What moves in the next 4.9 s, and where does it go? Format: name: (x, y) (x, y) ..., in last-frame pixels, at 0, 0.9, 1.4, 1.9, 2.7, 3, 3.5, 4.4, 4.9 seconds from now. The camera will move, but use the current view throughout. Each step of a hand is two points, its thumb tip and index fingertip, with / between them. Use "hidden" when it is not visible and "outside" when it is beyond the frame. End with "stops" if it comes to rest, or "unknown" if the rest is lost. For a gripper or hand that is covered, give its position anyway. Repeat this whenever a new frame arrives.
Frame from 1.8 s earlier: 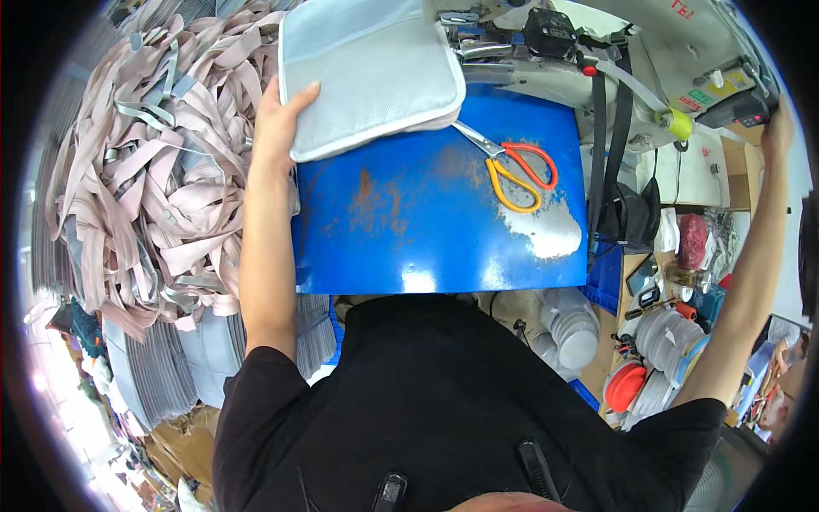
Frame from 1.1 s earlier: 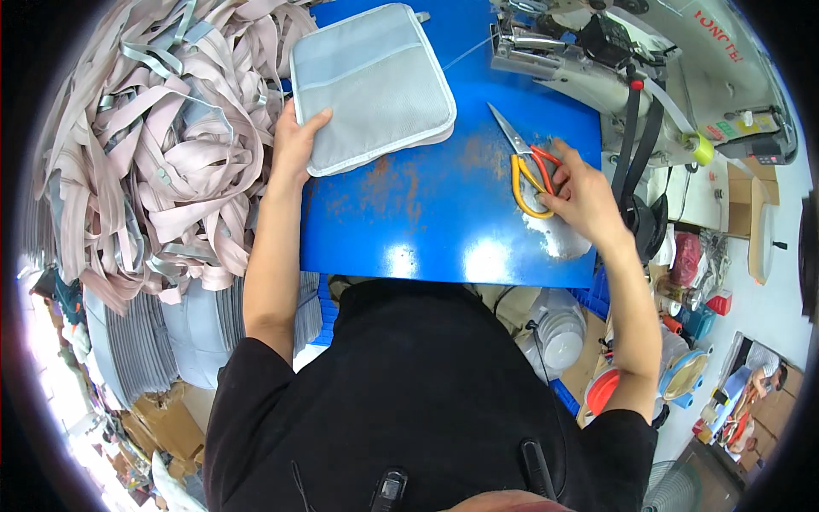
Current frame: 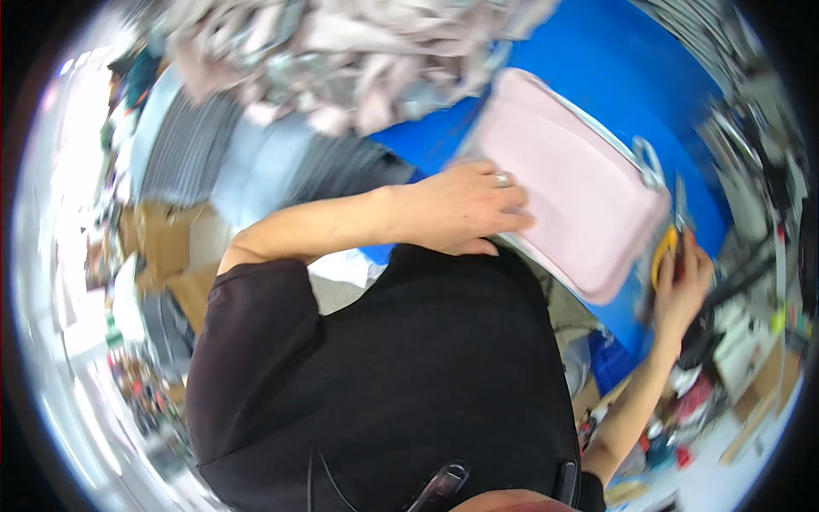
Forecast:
pink and grey zippered pouch body: (569, 189) (559, 183) (559, 183) (577, 132) (596, 142) (606, 177) (605, 172) hidden hidden
scissors with red and yellow handles: (676, 237) (673, 236) (686, 248) (698, 260) stops
blue-grey fabric panel with pink back: hidden (83, 164) (520, 269) (534, 241) (558, 210) (559, 224) (561, 219) (626, 138) (631, 123)
left hand: (502, 223)/(539, 216) (76, 161)/(74, 163) (512, 322)/(557, 276) (530, 109)/(518, 116) (536, 103)/(541, 89) (541, 130)/(544, 119) (548, 120)/(537, 112) (698, 75)/(690, 64) (710, 77)/(730, 82)
right hand: (672, 256)/(688, 231) (692, 241)/(706, 218) (638, 228)/(613, 194) (610, 212)/(610, 222) (634, 219)/(651, 226) (634, 245)/(655, 252) (634, 237)/(665, 255) (691, 180)/(677, 179) (704, 154)/(689, 152)

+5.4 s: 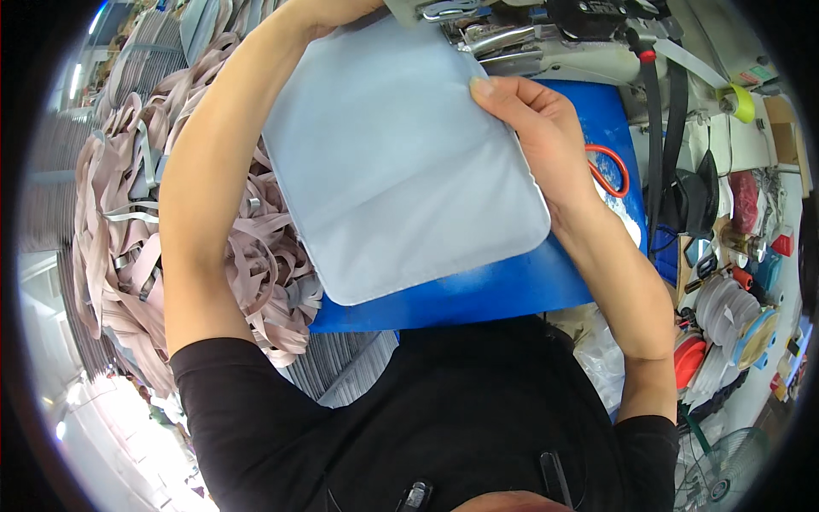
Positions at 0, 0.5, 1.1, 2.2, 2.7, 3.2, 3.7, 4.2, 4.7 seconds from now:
pink and grey zippered pouch body: hidden (398, 254) (425, 181) (459, 130) (351, 152) (412, 123) (357, 124) (400, 168) (391, 160)
blue-grey fabric panel with pink back: (403, 160) (400, 142) (390, 63) (320, 88) (353, 72) (358, 71) (359, 63) (338, 71) (416, 63)
left hand: (428, 5)/outside outside (405, 105)/(389, 93) (459, 86)/(469, 78) (466, 93)/(442, 73) (347, 69)/(366, 53) (450, 158)/(465, 144) (419, 108)/(422, 72) (326, 86)/(398, 54)
right hand: (479, 87)/(465, 99) (479, 76)/(463, 85) (455, 186)/(473, 154) (465, 84)/(457, 77) (457, 67)/(462, 66) (459, 65)/(463, 69) (439, 89)/(448, 94) (454, 99)/(446, 85) (462, 100)/(451, 80)

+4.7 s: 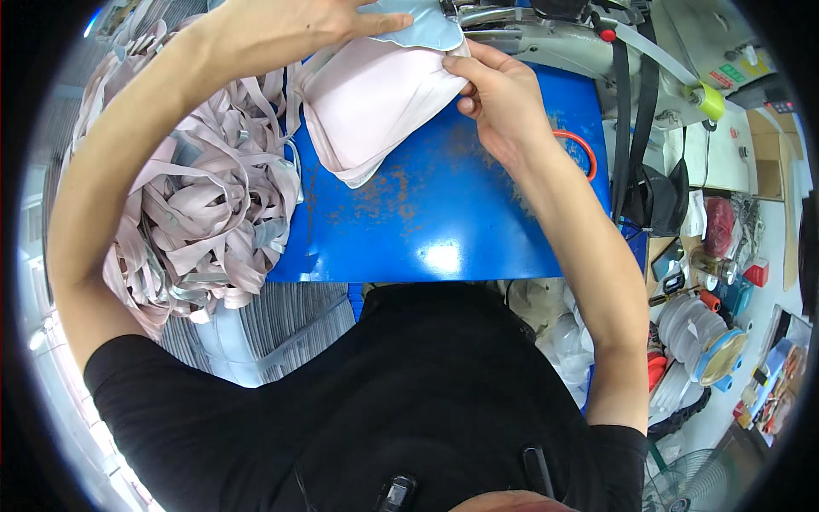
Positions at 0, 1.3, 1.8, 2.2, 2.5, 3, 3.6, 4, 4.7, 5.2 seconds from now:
pink and grey zippered pouch body: (377, 105) (444, 149) (444, 106) (443, 76) (405, 72) (401, 54) (357, 103) (367, 118) (414, 173) hidden
blue-grey fabric panel with pink back: (416, 26) (339, 80) (382, 71) (338, 34) (358, 43) (344, 63) (412, 27) (414, 23) (338, 62) (412, 166)
left hand: (340, 26)/(402, 14) (453, 74)/(453, 45) (446, 121)/(458, 115) (430, 57)/(447, 46) (404, 101)/(403, 55) (445, 113)/(471, 92) (357, 49)/(441, 25) (358, 42)/(410, 29) (428, 65)/(448, 31) (467, 84)/(459, 52)
right hand: (448, 63)/(443, 49) (454, 67)/(452, 46) (467, 104)/(459, 95) (452, 46)/(447, 45) (443, 37)/(444, 38) (441, 60)/(438, 50) (425, 50)/(433, 42) (453, 65)/(447, 46) (454, 48)/(449, 40) (466, 111)/(463, 90)

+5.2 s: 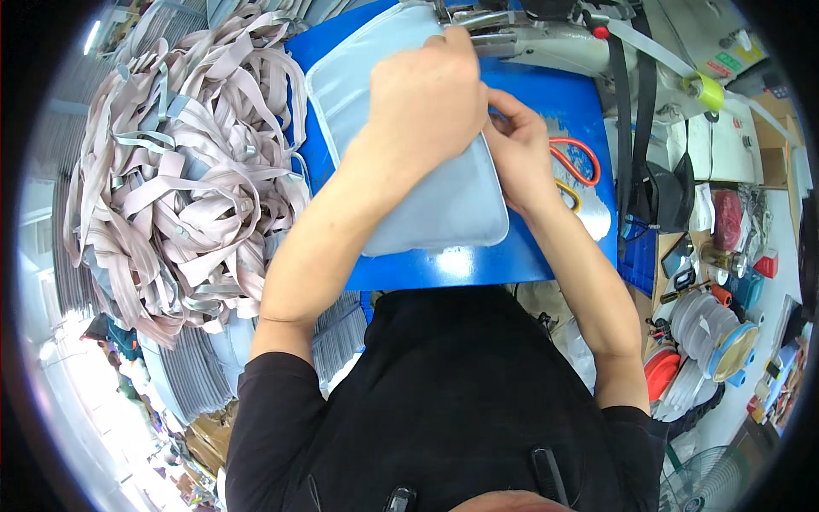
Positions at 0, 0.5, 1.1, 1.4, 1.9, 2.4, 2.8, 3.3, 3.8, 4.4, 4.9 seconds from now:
pink and grey zippered pouch body: hidden hidden hidden (424, 85) (365, 105) (363, 96) (384, 192) (451, 165) (465, 95) (430, 86) (403, 80)
blue-grey fabric panel with pink back: (416, 173) (391, 135) (355, 42) (383, 19) (376, 36) (413, 25) (284, 73) (331, 95) (361, 73) (327, 62) (361, 35)
left hand: (465, 89)/(455, 57) (471, 205)/(485, 193) (442, 98)/(460, 76) (404, 60)/(442, 28) (339, 67)/(416, 54) (361, 53)/(358, 37) (413, 82)/(423, 54) (443, 77)/(443, 60) (454, 120)/(455, 80) (435, 74)/(451, 66) (372, 81)/(425, 31)
right hand: (466, 115)/(462, 94) (490, 180)/(477, 162) (459, 73)/(444, 66) (443, 45)/(442, 47) (442, 71)/(448, 59) (442, 51)/(444, 47) (449, 50)/(448, 47) (454, 55)/(448, 49) (467, 110)/(464, 94) (452, 59)/(443, 53) (436, 49)/(439, 42)

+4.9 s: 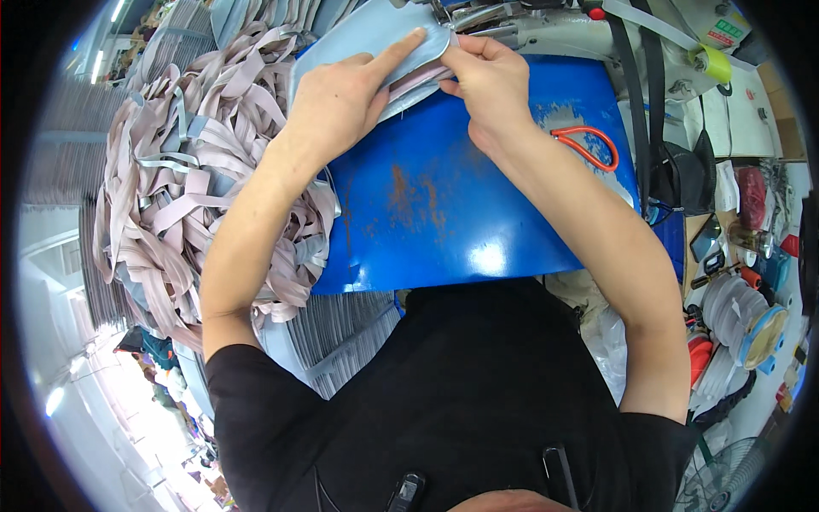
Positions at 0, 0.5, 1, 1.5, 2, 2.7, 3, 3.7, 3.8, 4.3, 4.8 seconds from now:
pink and grey zippered pouch body: (412, 84) (405, 91) (302, 194) (373, 155) (426, 142) (405, 126) (403, 128) (395, 125) (389, 112) (374, 69) (367, 64)
blue-grey fabric panel with pink back: (365, 45) (354, 28) (280, 75) (373, 148) (426, 142) (405, 126) (403, 128) (395, 125) (389, 110) (372, 63) (367, 61)
left hand: (383, 88)/(426, 34) (390, 71)/(430, 48) (407, 48)/(434, 29) (454, 71)/(453, 57) (407, 96)/(389, 58) (324, 131)/(321, 108) (323, 132)/(313, 106) (339, 174)/(320, 143) (332, 159)/(317, 131) (310, 98)/(303, 78) (317, 101)/(304, 78)
right hand: (440, 50)/(443, 43) (450, 69)/(450, 55) (446, 47)/(450, 48) (455, 47)/(447, 45) (468, 99)/(471, 85) (476, 48)/(458, 51) (604, 12)/(579, 26) (502, 130)/(482, 110) (501, 118)/(476, 98) (567, 31)/(554, 15) unknown

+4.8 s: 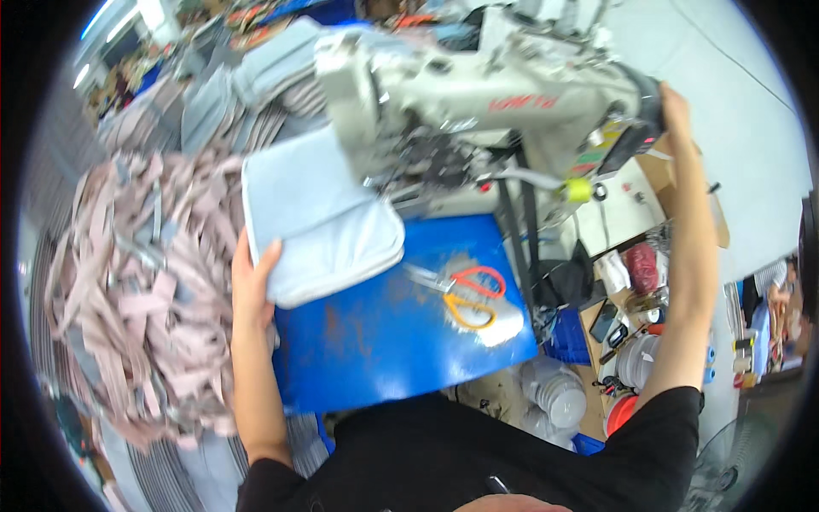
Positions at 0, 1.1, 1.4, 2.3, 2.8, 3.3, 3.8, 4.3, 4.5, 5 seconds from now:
pink and grey zippered pouch body: (320, 218) (306, 261) (305, 259) hidden hidden hidden hidden hidden hidden hidden
scissors with red and yellow handles: (458, 288) (415, 271) (399, 255) (413, 277) (427, 264) (431, 277) stops
blue-grey fabric panel with pink back: (320, 215) (305, 259) (304, 257) hidden hidden hidden hidden hidden hidden hidden
pink zipper strip loop: hidden hidden hidden hidden (102, 233) (183, 270) (349, 279) (351, 268) (352, 263) (355, 248)
grey fabric panel with mesh pocket: hidden hidden hidden hidden hidden hidden hidden (195, 348) (296, 299) (353, 363)
left hand: (281, 243)/(268, 217) (277, 294)/(262, 273) (275, 289)/(258, 270) unknown
right hand: (661, 80)/(657, 90) (410, 299)/(418, 257) (390, 272)/(402, 242) (413, 289)/(417, 258) (442, 279)/(440, 259) (351, 299)/(343, 258) (366, 308)/(365, 251) (333, 283)/(317, 268) (375, 288)/(362, 275) (374, 333)/(379, 324)

